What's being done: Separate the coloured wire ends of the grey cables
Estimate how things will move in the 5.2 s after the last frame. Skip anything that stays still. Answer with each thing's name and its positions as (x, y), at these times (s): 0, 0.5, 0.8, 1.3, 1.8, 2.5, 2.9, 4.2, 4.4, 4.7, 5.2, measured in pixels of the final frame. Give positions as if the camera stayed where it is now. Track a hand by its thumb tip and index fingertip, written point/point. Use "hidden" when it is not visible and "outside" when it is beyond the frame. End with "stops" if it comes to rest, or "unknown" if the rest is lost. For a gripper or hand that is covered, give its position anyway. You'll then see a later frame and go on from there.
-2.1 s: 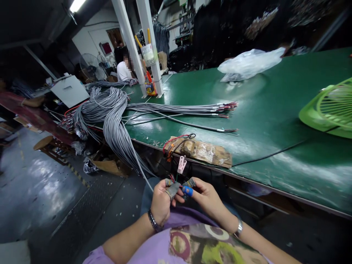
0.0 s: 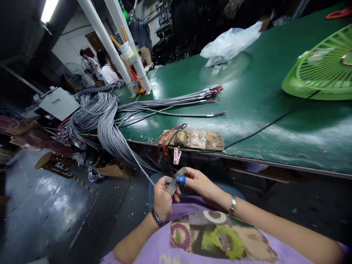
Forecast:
grey cable with coloured wire ends: (150, 180) (150, 179) (149, 173) (148, 167) (150, 168) (149, 169) (149, 170) (150, 172) stops
left hand: (177, 180)/(175, 186) (175, 178)/(175, 184) (171, 178)/(169, 182) (172, 171)/(170, 173) (174, 171)/(173, 173) (174, 171)/(172, 175) (175, 169)/(172, 174) (174, 170)/(172, 175) (176, 172)/(173, 178) stops
right hand: (177, 178)/(178, 179) (178, 176)/(181, 178) (182, 169)/(183, 177) (179, 153)/(177, 161) (180, 150)/(175, 155) stops

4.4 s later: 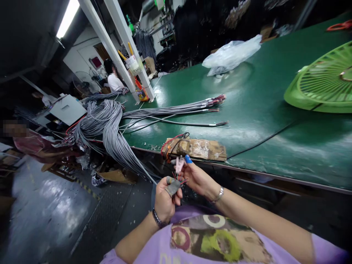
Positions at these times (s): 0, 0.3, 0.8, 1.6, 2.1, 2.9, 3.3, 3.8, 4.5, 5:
grey cable with coloured wire ends: (152, 180) (152, 181) (153, 181) (150, 181) (151, 180) (151, 181) (151, 184) (151, 184) (153, 189) (151, 186)
left hand: (178, 181)/(176, 187) (178, 182)/(177, 187) (178, 180)/(177, 186) (173, 181)/(173, 187) (175, 179)/(174, 184) (175, 181)/(174, 187) (176, 184)/(175, 190) (176, 185)/(176, 191) (183, 190)/(181, 191) (177, 186)/(177, 192)
right hand: (184, 156)/(177, 164) (182, 160)/(178, 164) (183, 158)/(177, 166) (183, 160)/(176, 164) (182, 160)/(182, 167) (185, 163)/(177, 168) (177, 179)/(177, 182) (176, 179)/(178, 182) (181, 190)/(180, 190) (180, 181)/(179, 180)

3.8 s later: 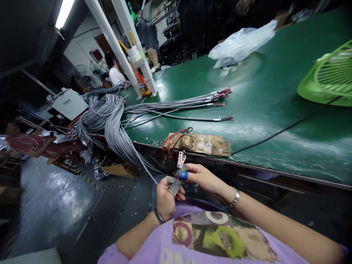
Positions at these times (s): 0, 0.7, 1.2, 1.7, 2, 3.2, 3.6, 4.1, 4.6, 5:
left hand: (178, 180)/(177, 185) (185, 185)/(182, 186) (179, 180)/(179, 187) (178, 181)/(177, 186) (179, 181)/(178, 186) (179, 173)/(177, 178) (180, 175)/(177, 179) (183, 182)/(181, 185) (184, 181)/(183, 183) (188, 186)/(188, 194)
right hand: (178, 174)/(180, 176) (183, 184)/(182, 185) (182, 176)/(181, 175) (180, 174)/(181, 176) (177, 178)/(177, 181) (187, 152)/(179, 162) (187, 152)/(181, 162) (179, 177)/(181, 180) (187, 179)/(187, 179) (184, 180)/(187, 184)

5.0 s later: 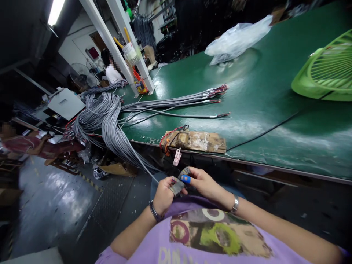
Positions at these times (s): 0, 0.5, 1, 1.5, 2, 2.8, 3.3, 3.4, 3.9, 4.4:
grey cable with coloured wire ends: (154, 178) (148, 176) (147, 176) (150, 181) (150, 180) (149, 178) stops
left hand: (185, 183)/(184, 190) (173, 178)/(174, 180) (171, 176)/(172, 179) (178, 179)/(178, 185) (177, 179)/(177, 185) (176, 179)/(176, 184) (172, 176)/(173, 182) (173, 175)/(173, 180) (175, 171)/(176, 174) (177, 175)/(177, 179)
right hand: (180, 177)/(184, 181) (176, 173)/(180, 178) (178, 178)/(183, 184) (174, 174)/(178, 178) (174, 175)/(179, 178) (177, 173)/(178, 176) (184, 158)/(183, 165) (183, 155)/(179, 163) (182, 150)/(176, 159) (185, 149)/(177, 159)

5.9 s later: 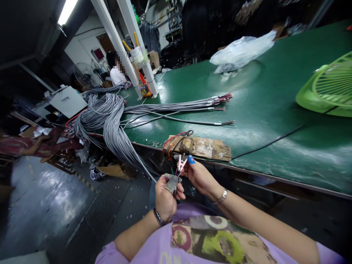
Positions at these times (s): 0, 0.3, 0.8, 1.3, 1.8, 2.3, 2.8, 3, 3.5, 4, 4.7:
grey cable with coloured wire ends: (152, 177) (153, 178) (152, 179) (154, 185) (154, 183) (151, 178) (151, 181) (151, 182) (154, 188) (153, 185) (151, 180)
left hand: (176, 177)/(175, 181) (177, 175)/(176, 179) (176, 179)/(176, 183) (184, 187)/(182, 194) (181, 185)/(180, 189) (176, 176)/(177, 178) (178, 178)/(179, 182) (179, 182)/(180, 186) (187, 186)/(184, 191) (183, 186)/(181, 191) (174, 174)/(176, 178)
right hand: (188, 156)/(180, 164) (186, 155)/(177, 161) (188, 155)/(178, 165) (181, 181)/(186, 183) (187, 170)/(187, 176) (187, 157)/(180, 167) (188, 157)/(180, 164) (185, 167)/(182, 175) (185, 177)/(187, 181) (177, 178)/(184, 183) (185, 157)/(178, 161)

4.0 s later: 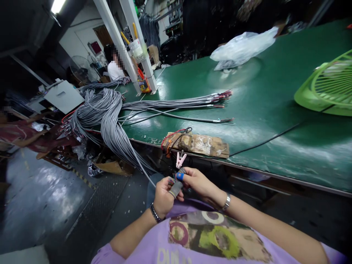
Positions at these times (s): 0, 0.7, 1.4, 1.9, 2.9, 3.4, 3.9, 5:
grey cable with coloured wire ends: (151, 181) (149, 177) (149, 176) (149, 177) (165, 187) hidden hidden hidden
small bunch of grey cables with white labels: (190, 108) (190, 108) (190, 108) (190, 108) (190, 108) (190, 108) (181, 104) (197, 179)
left hand: (181, 182)/(179, 187) (173, 170)/(174, 174) (174, 176)/(174, 180) (174, 173)/(174, 175) (158, 164)/(157, 162) (145, 122)/(140, 116) (147, 113)/(139, 111) (202, 183)/(203, 181)
right hand: (175, 174)/(181, 179) (184, 153)/(176, 157) (186, 152)/(178, 160) (184, 154)/(178, 158) (207, 141)/(206, 143) (211, 125)/(210, 128) unknown

